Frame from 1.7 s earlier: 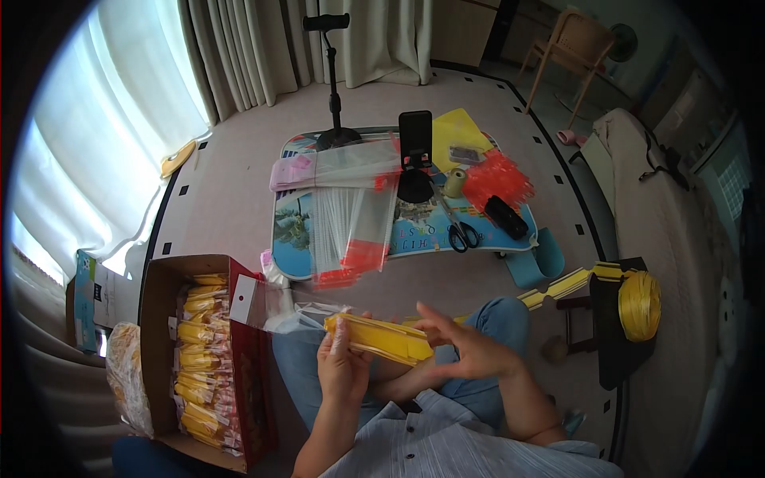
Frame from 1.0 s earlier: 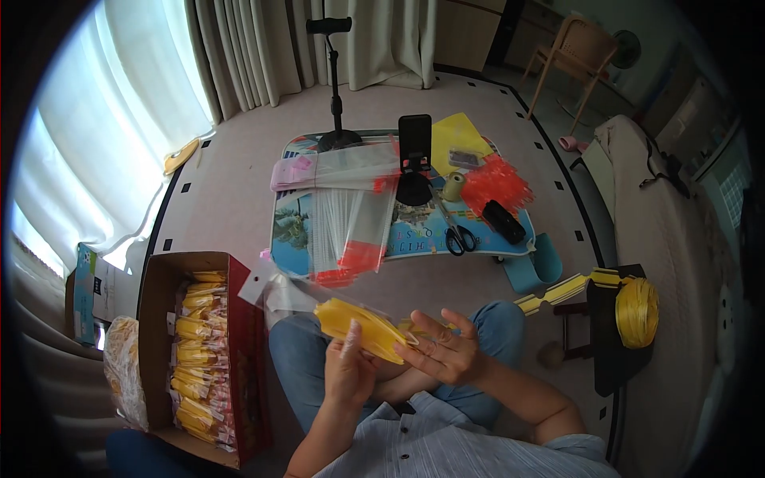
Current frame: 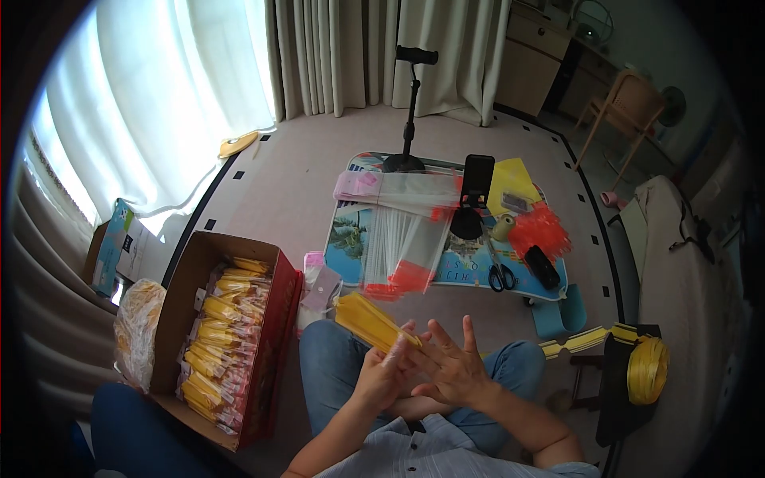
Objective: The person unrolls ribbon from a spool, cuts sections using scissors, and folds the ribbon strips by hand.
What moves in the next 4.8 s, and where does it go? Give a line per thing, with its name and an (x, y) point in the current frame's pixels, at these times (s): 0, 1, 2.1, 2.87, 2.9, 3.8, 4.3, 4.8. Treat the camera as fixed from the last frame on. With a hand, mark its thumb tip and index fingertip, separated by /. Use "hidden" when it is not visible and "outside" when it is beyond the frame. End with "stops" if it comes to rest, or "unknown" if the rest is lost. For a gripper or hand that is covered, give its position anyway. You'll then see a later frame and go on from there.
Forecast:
long yellow ribbon strip: (583, 341) (548, 347) (471, 384) (441, 380) (433, 380) (451, 390) (403, 384) (423, 385)
clear plastic bag with white header: (355, 313) (166, 380) hidden hidden hidden hidden hidden hidden
folded yellow ribbon bundle: hidden hidden hidden (336, 369) (327, 367) (365, 371) (268, 352) (305, 352)
left hand: (398, 337)/(412, 325) (173, 370)/(143, 374) (412, 403)/(392, 347) (316, 357)/(343, 342) (304, 354)/(330, 340) (376, 373)/(400, 349) (243, 334)/(258, 323) (302, 346)/(327, 330)
right hand: (410, 391)/(405, 345) (467, 355)/(463, 348) (414, 392)/(399, 374) (360, 334)/(357, 337) (370, 330)/(367, 338) (344, 375)/(347, 369) (392, 359)/(391, 380) (359, 374)/(361, 368)

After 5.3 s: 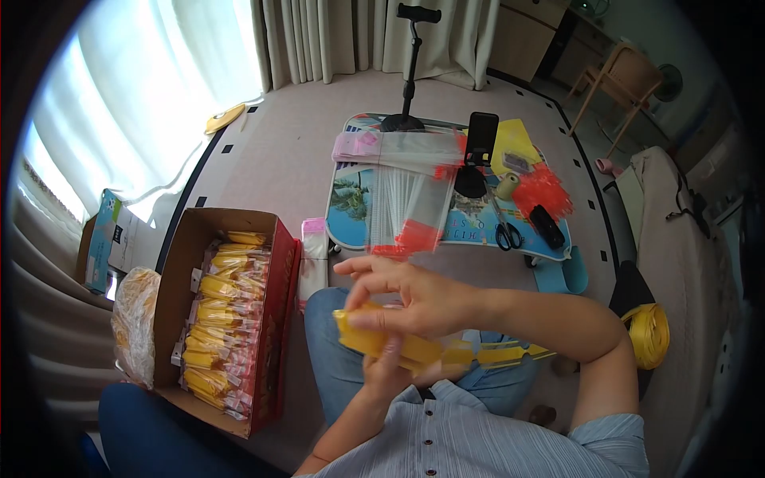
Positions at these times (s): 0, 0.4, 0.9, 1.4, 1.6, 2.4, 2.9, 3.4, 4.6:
black-handled scissors: (504, 227) (504, 227) (504, 227) (504, 227) (506, 221) (435, 388) (416, 371) (458, 354) (503, 231)
long yellow ribbon strip: (490, 354) (430, 348) (494, 349) (498, 354) (495, 357) (507, 354) (504, 357) (536, 362) (536, 362)
folded yellow ribbon bundle: (382, 339) (259, 327) (373, 338) (399, 331) (390, 322) (361, 307) (381, 320) (371, 317) (384, 338)
left hand: (386, 332)/(390, 300) (234, 311)/(246, 295) (354, 348)/(376, 306) (400, 319)/(406, 302) (381, 305)/(392, 294) (340, 296)/(359, 275) (359, 312)/(371, 285) (345, 308)/(358, 282) (351, 308)/(371, 268)
right hand: (359, 324)/(352, 317) (434, 343)/(438, 350) (383, 345)/(383, 337) (406, 301)/(395, 296) (506, 239)/(507, 228) (449, 422)/(435, 386) (418, 399)/(414, 360) (456, 365)/(459, 338) (435, 355)/(434, 341)

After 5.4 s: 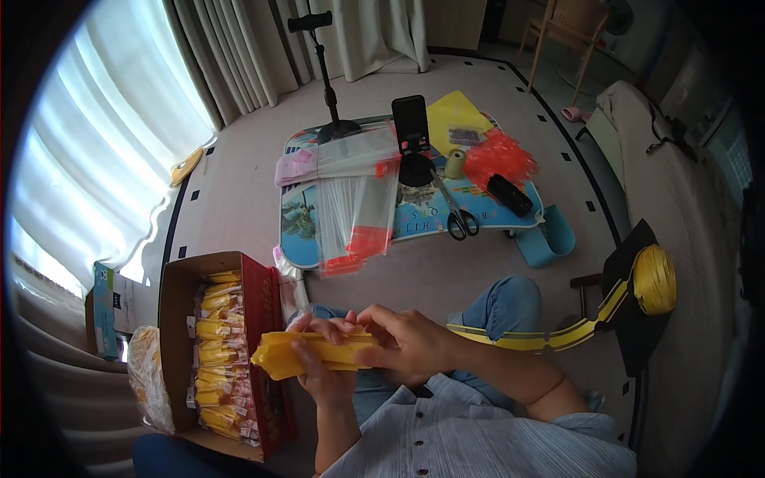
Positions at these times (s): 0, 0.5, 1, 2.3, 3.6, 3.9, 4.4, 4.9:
folded yellow ribbon bundle: (317, 351) (323, 344) (330, 343) (433, 258) (393, 335) (401, 339) (397, 345) (393, 336)
clear plastic bag with white header: hidden hidden hidden hidden (337, 298) (313, 303) (338, 315) (316, 312)
left hand: (292, 345)/(306, 313) (299, 335)/(315, 302) (263, 335)/(291, 328) (369, 236)/(371, 219) (341, 320)/(358, 320) (335, 318)/(342, 315) (339, 324)/(354, 321) (340, 325)/(354, 317)
right hand: (358, 346)/(367, 340) (349, 346)/(352, 330) (350, 340)/(354, 328) (432, 248)/(424, 251) (387, 331)/(399, 332) (396, 336)/(406, 337) (392, 344)/(399, 340) (388, 334)/(396, 328)

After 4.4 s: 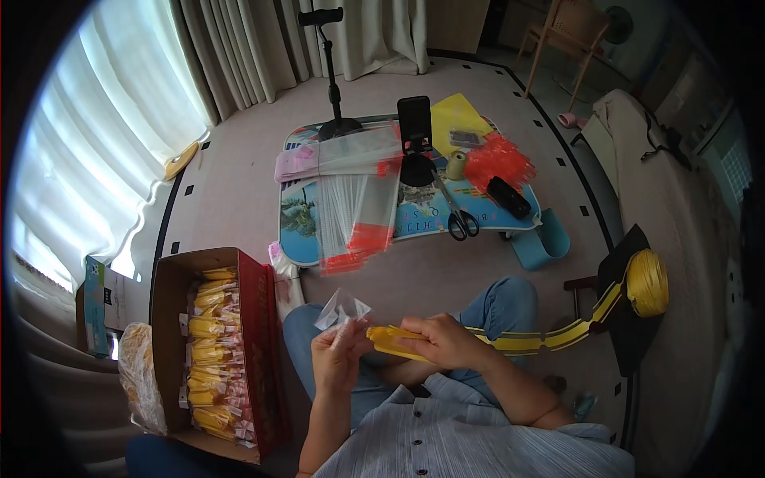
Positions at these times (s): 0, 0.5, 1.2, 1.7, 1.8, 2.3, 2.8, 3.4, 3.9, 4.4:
folded yellow ribbon bundle: (403, 343) (399, 334) (395, 333) (382, 325) (385, 324) (383, 325) (385, 325) (371, 321) (371, 333) (359, 324)
clear plastic bag with white header: (342, 313) (320, 310) (335, 310) (320, 304) (311, 299) (326, 303) (329, 299) (326, 296) (336, 324) (334, 315)
left hand: (343, 323)/(358, 319) (345, 323)/(359, 315) (365, 331)/(378, 325) (341, 310)/(354, 310) (344, 308)/(358, 308) (340, 310)/(354, 306) (346, 311)/(360, 306) (366, 323)/(386, 321) (359, 321)/(384, 305) (450, 363)/(415, 322)
right hand: (398, 342)/(403, 338) (394, 333)/(401, 327) (389, 332)/(398, 286) (423, 361)/(413, 313) (427, 355)/(414, 328) (426, 346)/(410, 335) (423, 351)/(413, 343) (419, 341)/(405, 338) (420, 351)/(406, 347) (410, 346)/(396, 342)

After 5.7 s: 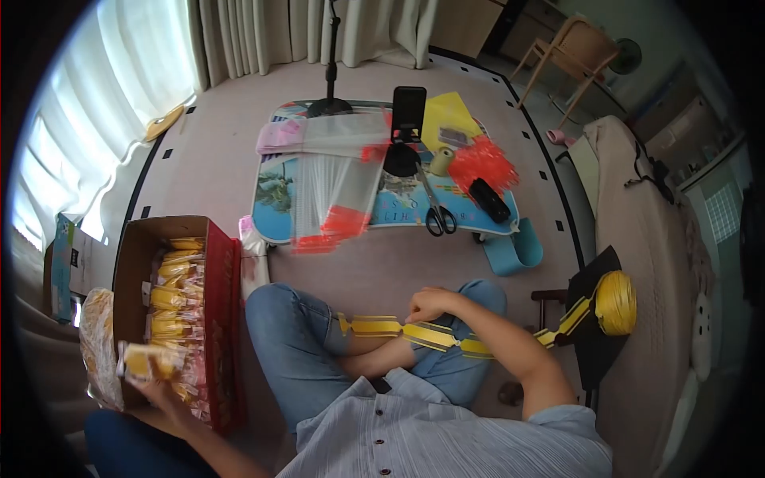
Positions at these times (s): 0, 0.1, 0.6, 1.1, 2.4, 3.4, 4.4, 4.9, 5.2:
long yellow ribbon strip: (460, 344) (458, 344) (414, 339) (394, 343) (414, 351) (433, 338) (399, 336) (423, 341) (453, 346)
folded yellow ribbon bundle: (152, 361) (163, 384) hidden hidden hidden hidden hidden hidden hidden
clear plastic bag with white header: (148, 361) (159, 384) hidden hidden hidden hidden hidden hidden hidden
folded yellow ribbon bundle: hidden hidden hidden (308, 352) (293, 351) (285, 344) (241, 325) (309, 332) (312, 317)
left hand: (150, 355)/(132, 355) (147, 377)/(129, 381) (351, 374)/(317, 306) (291, 347)/(308, 315) (294, 378)/(300, 304) (270, 356)/(290, 306) (238, 316)/(251, 299) (332, 344)/(320, 293) (310, 304)/(320, 287)
right hand: (408, 321)/(415, 316) (407, 330)/(413, 322) (343, 353)/(341, 341) (255, 359)/(256, 342) (263, 352)/(264, 341) (274, 350)/(281, 344) (312, 342)/(316, 334) (278, 324)/(280, 321) (393, 227)/(397, 208)

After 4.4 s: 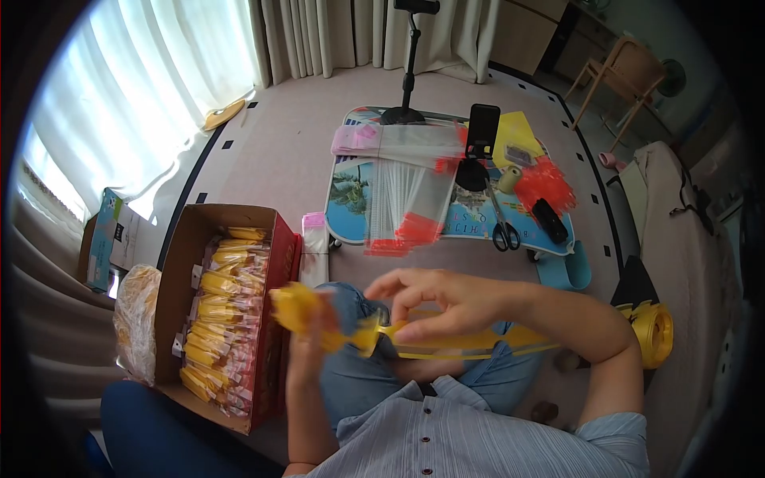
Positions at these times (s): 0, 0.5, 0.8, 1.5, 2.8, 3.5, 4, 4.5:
black-handled scissors: (502, 226) (502, 226) (502, 226) (472, 350) (504, 220) (529, 221) stops
long yellow ribbon strip: (460, 343) (481, 350) (504, 358) (519, 359) stops
folded yellow ribbon bundle: (313, 318) (396, 330) (396, 316) (356, 304) (365, 311) (384, 335) (380, 333) (366, 324)
left hand: (313, 309)/(325, 294) (415, 343)/(405, 294) (396, 303)/(406, 288) (339, 294)/(355, 276) (340, 300)/(359, 278) (354, 305)/(375, 269) (343, 304)/(364, 269) (343, 316)/(361, 284)
right hand: (403, 338)/(403, 332) (373, 319)/(370, 316) (470, 238)/(473, 221) (487, 374)/(461, 355) (502, 230)/(510, 227) (437, 355)/(425, 355) (420, 354)/(425, 340) (421, 355)/(412, 305)

